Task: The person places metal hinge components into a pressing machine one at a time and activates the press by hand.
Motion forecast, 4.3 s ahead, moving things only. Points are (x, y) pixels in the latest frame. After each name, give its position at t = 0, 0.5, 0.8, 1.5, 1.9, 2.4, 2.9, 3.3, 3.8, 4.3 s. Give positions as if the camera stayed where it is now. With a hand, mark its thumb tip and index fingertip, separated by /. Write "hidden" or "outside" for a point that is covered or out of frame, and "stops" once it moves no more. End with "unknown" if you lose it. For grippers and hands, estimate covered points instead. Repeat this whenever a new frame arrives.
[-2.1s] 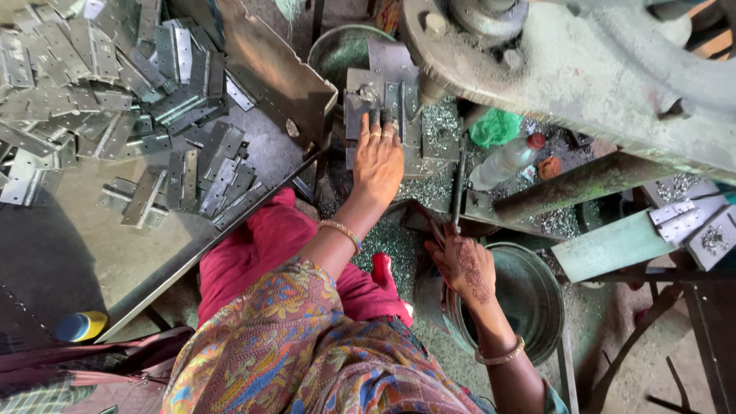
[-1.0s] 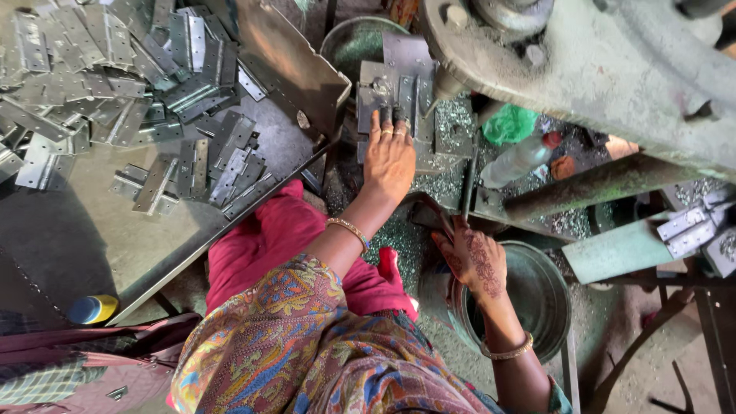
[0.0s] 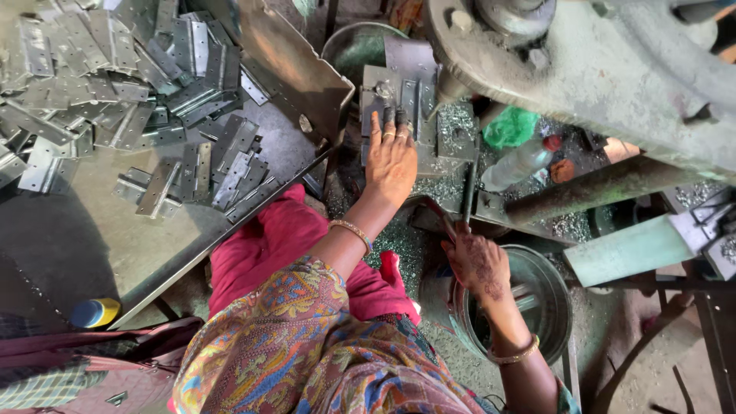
curved metal press lever: (444, 220) (442, 207) (442, 206) (441, 214) (441, 206) (443, 217) (449, 205) (455, 194) stops
steel hinge: (416, 106) (414, 100) (415, 103) (415, 92) (412, 90) (415, 84) stops
left hand: (410, 143)/(404, 128) (406, 140)/(401, 127) (407, 145)/(403, 133) (409, 124)/(402, 112) (405, 109)/(407, 75) (357, 140)/(355, 113) (333, 283)/(334, 282) (352, 367)/(342, 322) (347, 260)/(346, 281) (339, 262)/(340, 280)
right hand: (445, 244)/(460, 231) (440, 230)/(460, 217) (448, 232)/(462, 223) (445, 238)/(457, 213) (453, 238)/(460, 226) (449, 239)/(463, 227) (472, 187)/(434, 155) (441, 200)/(415, 174) (540, 217)/(509, 205) (621, 161)/(588, 151)

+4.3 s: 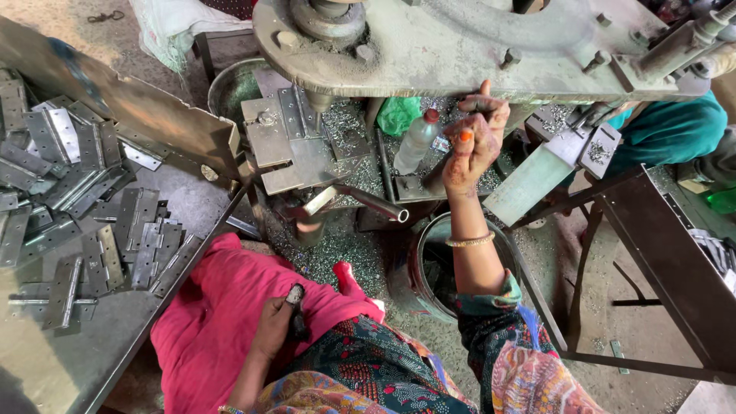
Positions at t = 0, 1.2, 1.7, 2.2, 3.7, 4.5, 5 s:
left hand: (292, 298)/(299, 315) (293, 297)/(300, 314) (288, 273)/(294, 261) (217, 272)/(199, 200) (235, 181)/(195, 165) (231, 178)/(197, 165) (249, 179)/(222, 165)
right hand: (466, 129)/(448, 127) (461, 108)/(451, 108) (466, 147)/(453, 141) (306, 272)/(289, 245) (294, 272)/(296, 220) (298, 264)/(296, 220) (289, 268)/(293, 223)

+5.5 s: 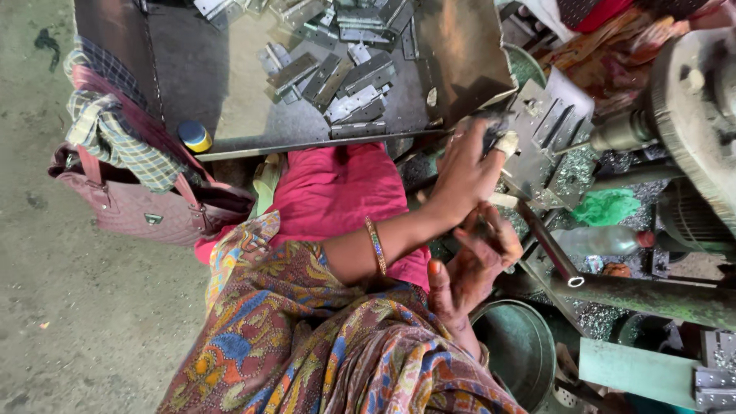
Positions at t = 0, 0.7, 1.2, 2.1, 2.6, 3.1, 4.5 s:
left hand: (501, 151)/(496, 130) (293, 103)/(271, 94) (294, 114)/(271, 103) (289, 125)/(276, 113) (291, 130)/(276, 113) (290, 129)/(277, 111) (286, 124)/(274, 109)
right hand: (440, 259)/(469, 227) (380, 178)/(390, 158) (438, 58)/(464, 30) outside outside outside (527, 59)/(590, 19)

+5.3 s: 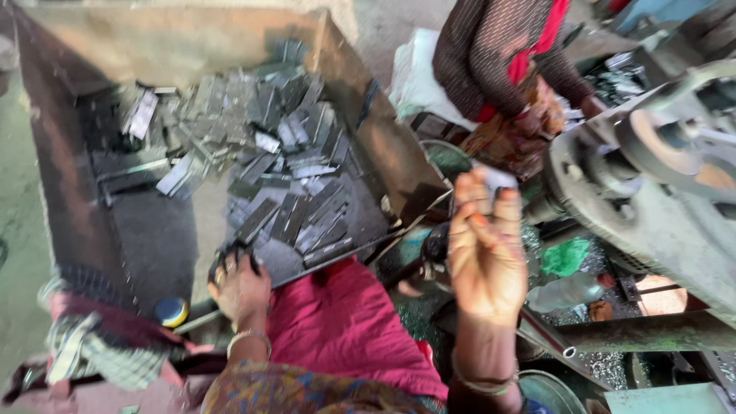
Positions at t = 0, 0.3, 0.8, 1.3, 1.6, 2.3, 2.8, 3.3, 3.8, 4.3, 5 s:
curved metal press lever: (543, 330) (543, 330) (543, 330) (543, 330) (543, 330) (551, 285) (506, 294) (494, 301) (487, 310) (479, 325) (480, 321)
steel hinge: (289, 217) (289, 217) (289, 217) (258, 209) (250, 225) (477, 235) (469, 231) (472, 230) (471, 230) (472, 231) (475, 217)
left hand: (258, 265)/(245, 256) (248, 268)/(233, 261) (267, 244)/(247, 234) (244, 230)/(242, 226) (226, 243)/(216, 233) (457, 258)/(462, 237) (455, 263)/(461, 233) (457, 256)/(460, 243) (460, 256)/(463, 243) (468, 258)/(465, 241) (463, 247)/(459, 234)
right hand: (482, 224)/(513, 192) (566, 263)/(587, 256) (513, 285)/(512, 275) (517, 294)/(516, 288) (512, 288)/(511, 282) (495, 287)/(500, 280) (475, 321)/(489, 300) (472, 326)/(490, 315) (468, 331)/(485, 327) (463, 350)/(472, 343) (463, 348)/(472, 345)

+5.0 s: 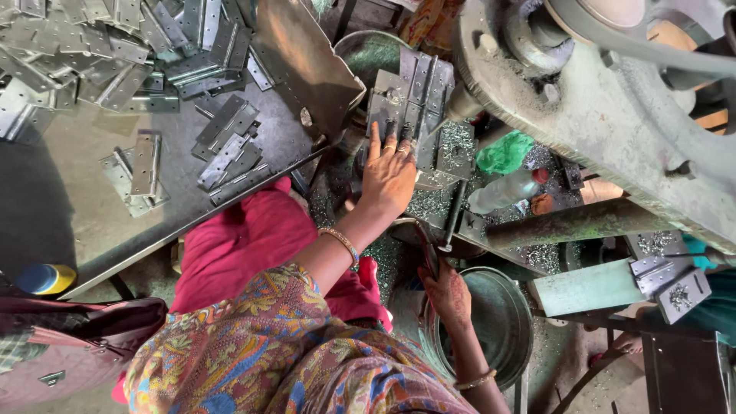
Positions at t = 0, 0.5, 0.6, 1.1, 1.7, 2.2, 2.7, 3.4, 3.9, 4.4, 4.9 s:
curved metal press lever: (427, 247) (428, 238) (427, 253) (432, 229) (431, 235) (430, 251) (430, 252) (426, 220) (428, 222) (438, 234) (429, 221)
steel hinge: (417, 131) (421, 117) (422, 115) (426, 106) (423, 110) (428, 114) (424, 110) (414, 143) (434, 170) (439, 167) (438, 176)
left hand: (410, 168)/(406, 154) (414, 150)/(412, 139) (413, 154)/(412, 140) (410, 143)/(408, 130) (411, 146)/(410, 129) (410, 146)/(409, 132) (412, 147)/(410, 128) (402, 165)/(405, 144) (417, 165)/(415, 149) (451, 182)/(455, 171) (415, 165)/(415, 146)
right hand: (420, 271)/(431, 265) (424, 263)/(436, 258) (421, 271)/(433, 269) (430, 252)/(448, 233) (429, 256)/(446, 245) (422, 271)/(436, 265) (423, 271)/(434, 265) (433, 239)/(439, 224) stops

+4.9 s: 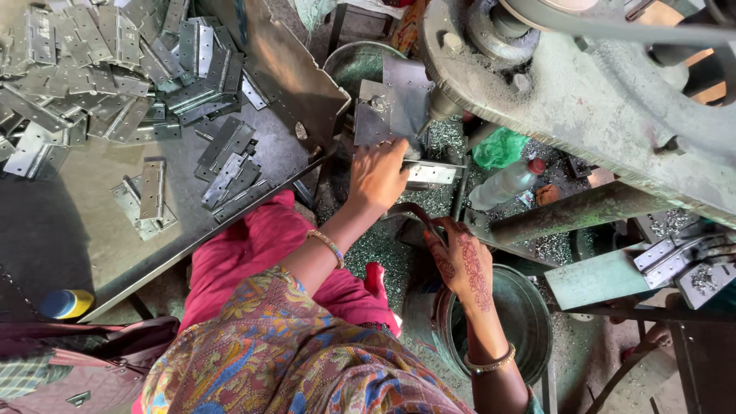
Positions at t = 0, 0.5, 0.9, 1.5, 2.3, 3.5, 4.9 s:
curved metal press lever: (423, 219) (424, 219) (425, 221) (428, 229) (426, 232) (426, 237) (424, 248)
steel hinge: (430, 174) (401, 152) (405, 152) (409, 150) (404, 138) (411, 127) (408, 125)
left hand: (406, 165)/(404, 147) (408, 184)/(420, 179) (404, 187)/(404, 163) (409, 186)/(404, 164) (404, 165)/(401, 150) (406, 161)/(405, 146) (404, 155)/(400, 145)
right hand: (429, 236)/(435, 221) (428, 236)/(435, 222) (426, 237)/(435, 223) (433, 248)/(442, 234) (426, 256)/(442, 240) (422, 260)/(441, 243) (419, 268)/(435, 249)

